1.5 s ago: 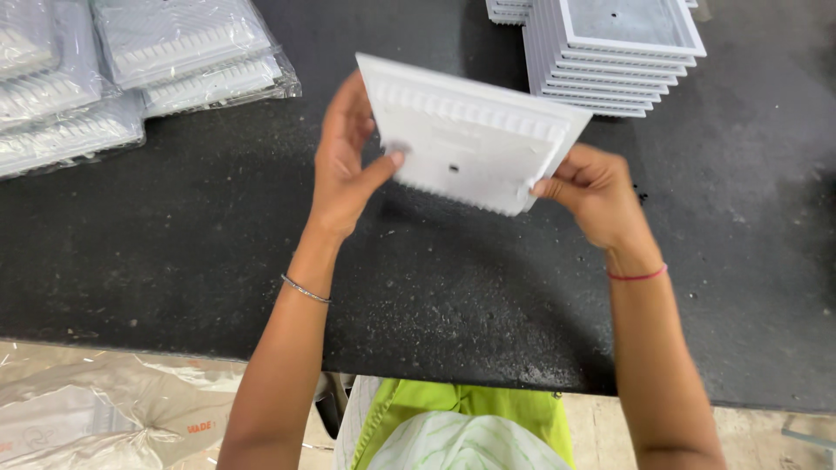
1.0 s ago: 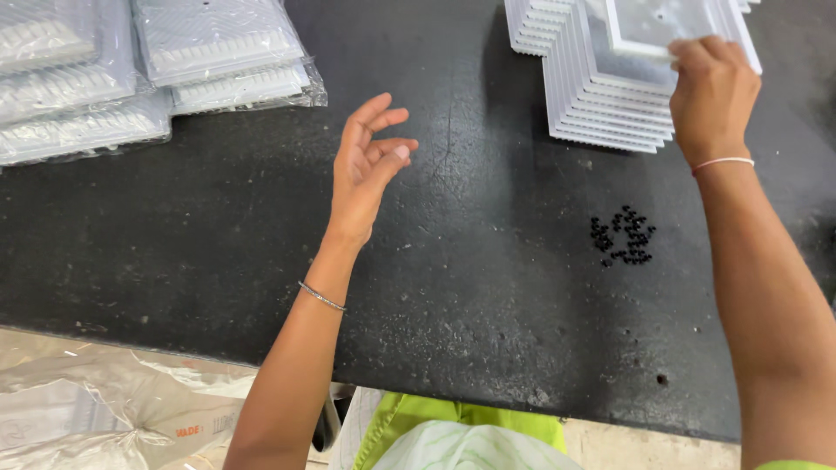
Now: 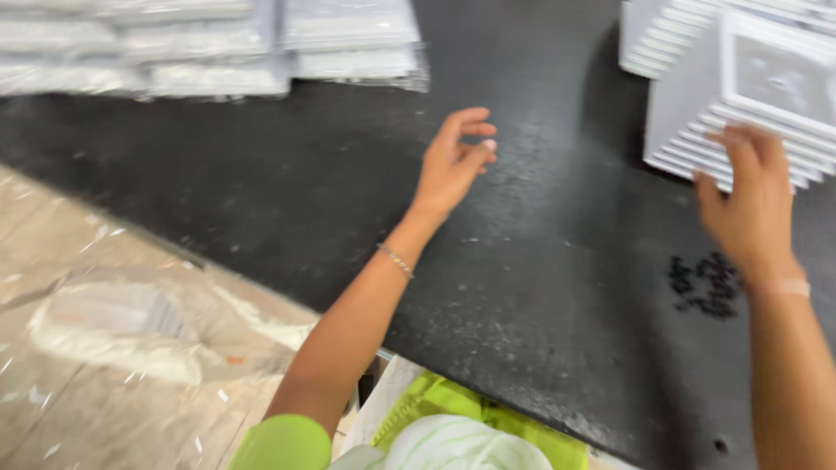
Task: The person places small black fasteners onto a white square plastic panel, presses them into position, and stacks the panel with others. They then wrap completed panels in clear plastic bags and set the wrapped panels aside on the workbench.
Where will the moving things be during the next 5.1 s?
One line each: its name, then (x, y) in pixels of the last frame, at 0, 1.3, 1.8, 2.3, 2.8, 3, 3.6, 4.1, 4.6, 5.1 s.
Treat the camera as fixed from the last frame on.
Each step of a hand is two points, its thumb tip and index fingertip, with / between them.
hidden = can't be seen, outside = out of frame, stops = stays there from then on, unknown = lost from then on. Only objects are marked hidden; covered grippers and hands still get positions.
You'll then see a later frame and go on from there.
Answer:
white square plastic panel: (350, 20) outside (393, 24) (429, 44) (423, 45) (428, 37) (513, 152) (548, 207) (553, 230) (527, 182)
clear plastic bag: (350, 22) outside (393, 26) (429, 46) (423, 47) (427, 39) (518, 156) (552, 214) (562, 236) (537, 186)
bagged pair of white panels: (355, 64) (366, 60) (400, 90) (450, 95) stops
left hand: (489, 146)/(481, 114) (418, 75)/(427, 77) (460, 105)/(469, 114) (479, 90)/(481, 87) (410, 33)/(380, 57) (424, 27)/(387, 42) (462, 152)/(456, 131) (486, 196)/(484, 179) (497, 222)/(496, 215) (475, 197)/(467, 172)
right hand: (701, 173)/(712, 143) (581, 254)/(569, 245) (575, 255)/(563, 246) (586, 262)/(572, 252) (586, 261)/(574, 251) (591, 259)/(577, 251) (627, 232)/(608, 215) (643, 228)/(634, 231) (673, 226)/(659, 232) (623, 249)/(614, 247)

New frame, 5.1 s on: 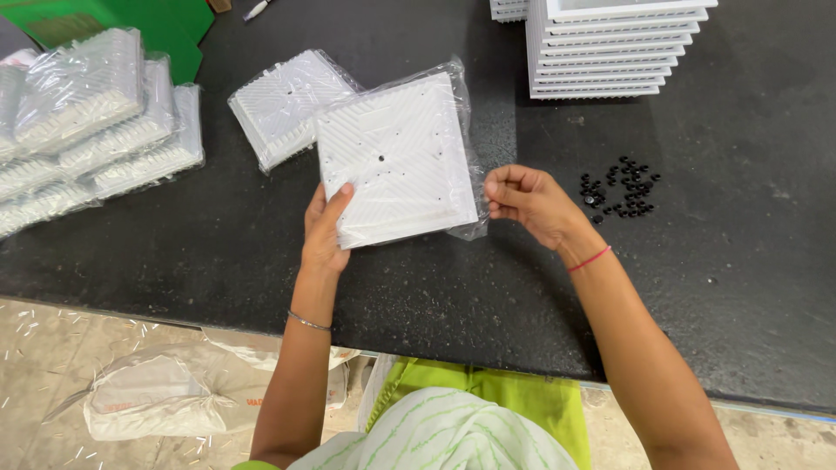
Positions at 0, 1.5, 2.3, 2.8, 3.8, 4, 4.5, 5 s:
white square plastic panel: (392, 159) (389, 186) (394, 188) (402, 181) (392, 212) (371, 198) (369, 198) (376, 192)
white square plastic panel: hidden (408, 199) (411, 202) (431, 217) (394, 231) (371, 218) (372, 217) (382, 213)
clear plastic bag: (402, 159) (395, 184) (404, 187) (422, 188) (400, 217) (375, 204) (373, 207) (384, 205)
left hand: (348, 189)/(347, 169) (399, 183)/(372, 124) (378, 162)/(386, 140) (404, 175)/(408, 145) (419, 252)/(428, 197) (397, 243)/(409, 193) (403, 236)/(410, 197) (401, 230)/(416, 199)
right hand: (493, 186)/(489, 187) (420, 155)/(418, 127) (405, 187)/(393, 144) (435, 165)/(446, 154) (444, 245)/(438, 212) (423, 246)/(424, 227) (431, 237)/(430, 230) (455, 248)/(462, 239)

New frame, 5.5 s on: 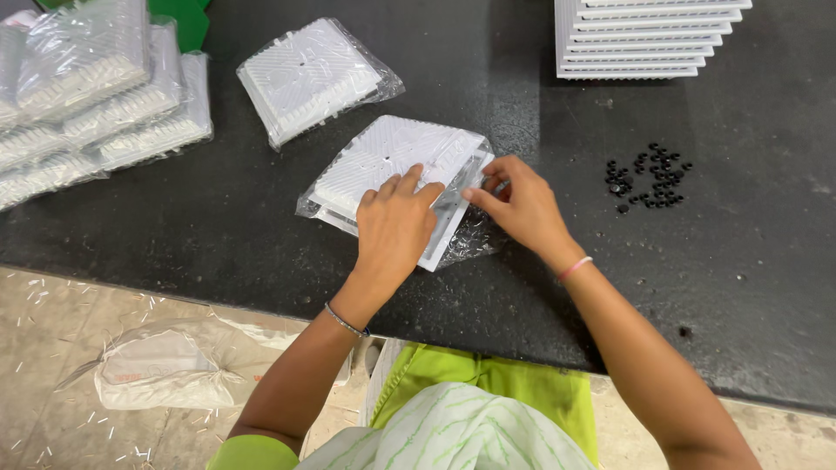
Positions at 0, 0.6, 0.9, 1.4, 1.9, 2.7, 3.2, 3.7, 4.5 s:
white square plastic panel: (395, 172) (398, 176) (406, 178) (407, 183) (409, 191) (409, 196) (414, 211) (488, 173) (493, 174)
white square plastic panel: (398, 196) (401, 199) (408, 199) (410, 206) (411, 214) (411, 216) (413, 218) (488, 183) (493, 181)
clear plastic bag: (402, 188) (413, 192) (419, 193) (423, 193) (425, 202) (426, 204) (431, 209) (356, 176) (265, 199)
left hand: (424, 211)/(437, 186) (474, 195)/(472, 187) (457, 191)/(472, 191) (352, 164)/(357, 151) (342, 190)/(357, 163) (355, 117)/(374, 116) (364, 145)/(363, 159) (243, 131)/(263, 125) (226, 209)/(225, 205)
right hand: (472, 195)/(492, 178) (538, 150)/(525, 158) (499, 205)/(482, 196) (488, 196)/(485, 183) (479, 200)/(482, 182) (489, 193)/(485, 179) (489, 203)/(486, 195) (563, 158)/(558, 152) (565, 164)/(558, 158)

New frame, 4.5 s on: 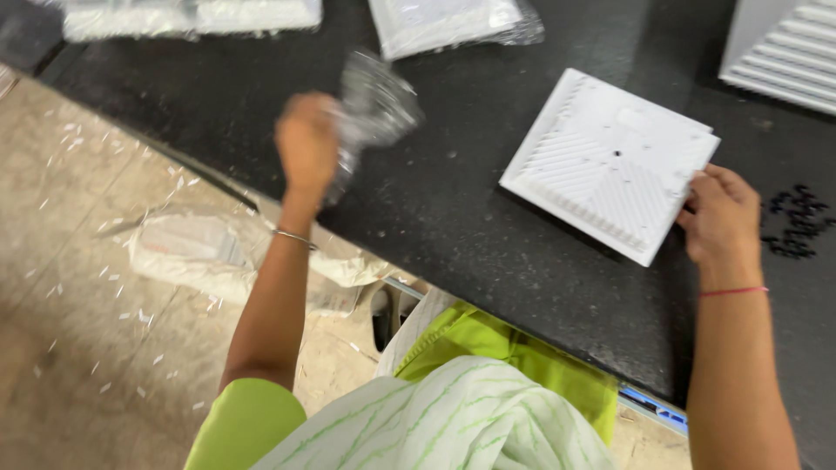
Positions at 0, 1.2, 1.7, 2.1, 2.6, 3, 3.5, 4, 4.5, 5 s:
white square plastic panel: (611, 163) (609, 160) (613, 147) (609, 146) stops
white square plastic panel: (607, 171) (600, 167) (604, 154) (599, 154) (599, 154) (599, 154) (599, 162) stops
small black fastener: hidden hidden hidden hidden hidden hidden hidden hidden (721, 198) (650, 134)
left hand: (328, 112)/(328, 108) (336, 190)/(320, 174) (301, 200)/(282, 172) unknown
right hand: (696, 176)/(690, 168) (698, 169)/(688, 162) (706, 138)/(687, 137) outside (780, 189)/(785, 185) (756, 189)/(765, 191) (755, 187)/(757, 177) (726, 205)/(734, 196) (726, 208)/(734, 192) (659, 143)/(660, 127)

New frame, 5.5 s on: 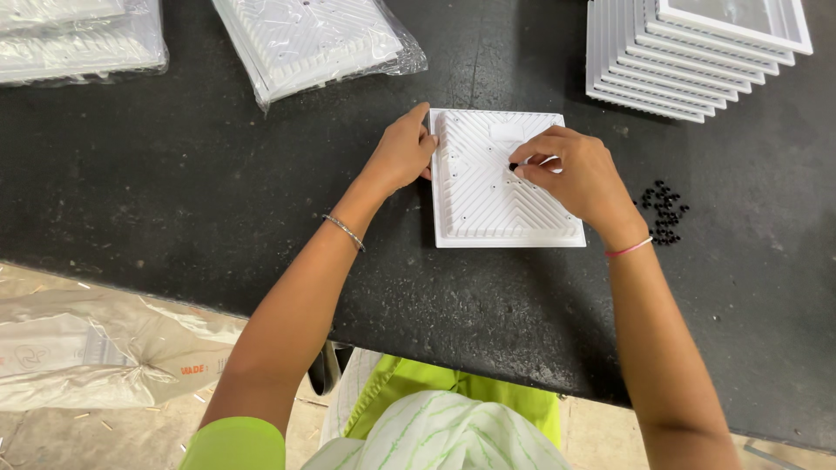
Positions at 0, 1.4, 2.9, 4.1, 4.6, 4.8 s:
white square plastic panel: (507, 175) (508, 177) (558, 148) (588, 76) (523, 124) (514, 117)
small black fastener: (513, 166) (516, 167) (572, 144) hidden (519, 124) (509, 123)
left hand: (435, 138)/(426, 107) (436, 139)/(429, 106) (500, 154)/(475, 87) (433, 66)/(453, 54) (434, 77)/(459, 86) (408, 73)/(444, 81)
right hand: (521, 170)/(516, 159) (547, 184)/(517, 176) (634, 169)/(618, 158) (617, 178)/(631, 155) (559, 203)/(540, 192) (547, 201)/(535, 188)

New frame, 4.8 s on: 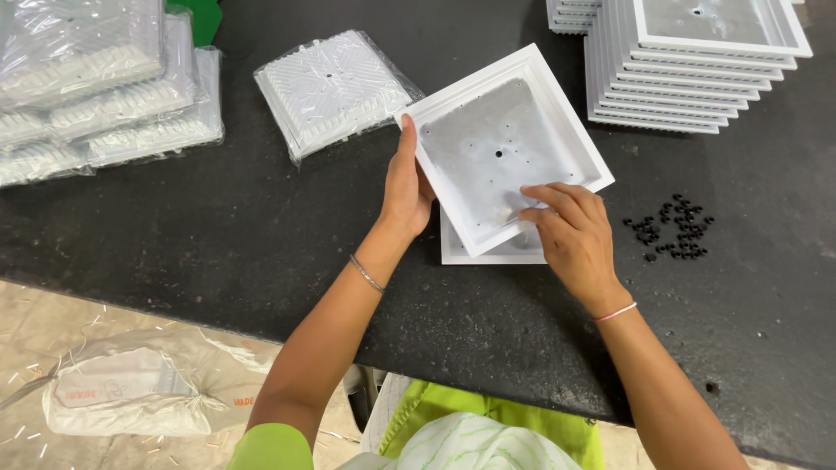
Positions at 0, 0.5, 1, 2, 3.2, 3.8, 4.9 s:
white square plastic panel: (503, 149) (462, 136) (453, 132) (460, 130) (476, 156) outside (720, 23)
small black fastener: (498, 154) (458, 143) (451, 137) (457, 140) (474, 161) outside hidden
left hand: (405, 123)/(441, 125) (357, 120)/(398, 107) (345, 116)/(392, 95) (345, 119)/(391, 100) (376, 121)/(419, 111) (353, 99)/(400, 83) (374, 112)/(388, 103)
right hand: (541, 221)/(525, 210) (571, 200)/(592, 144) (569, 199)/(579, 156) (563, 197)/(573, 163) (509, 229)/(494, 216) (749, 33)/(736, 24) (691, 117)/(673, 99)

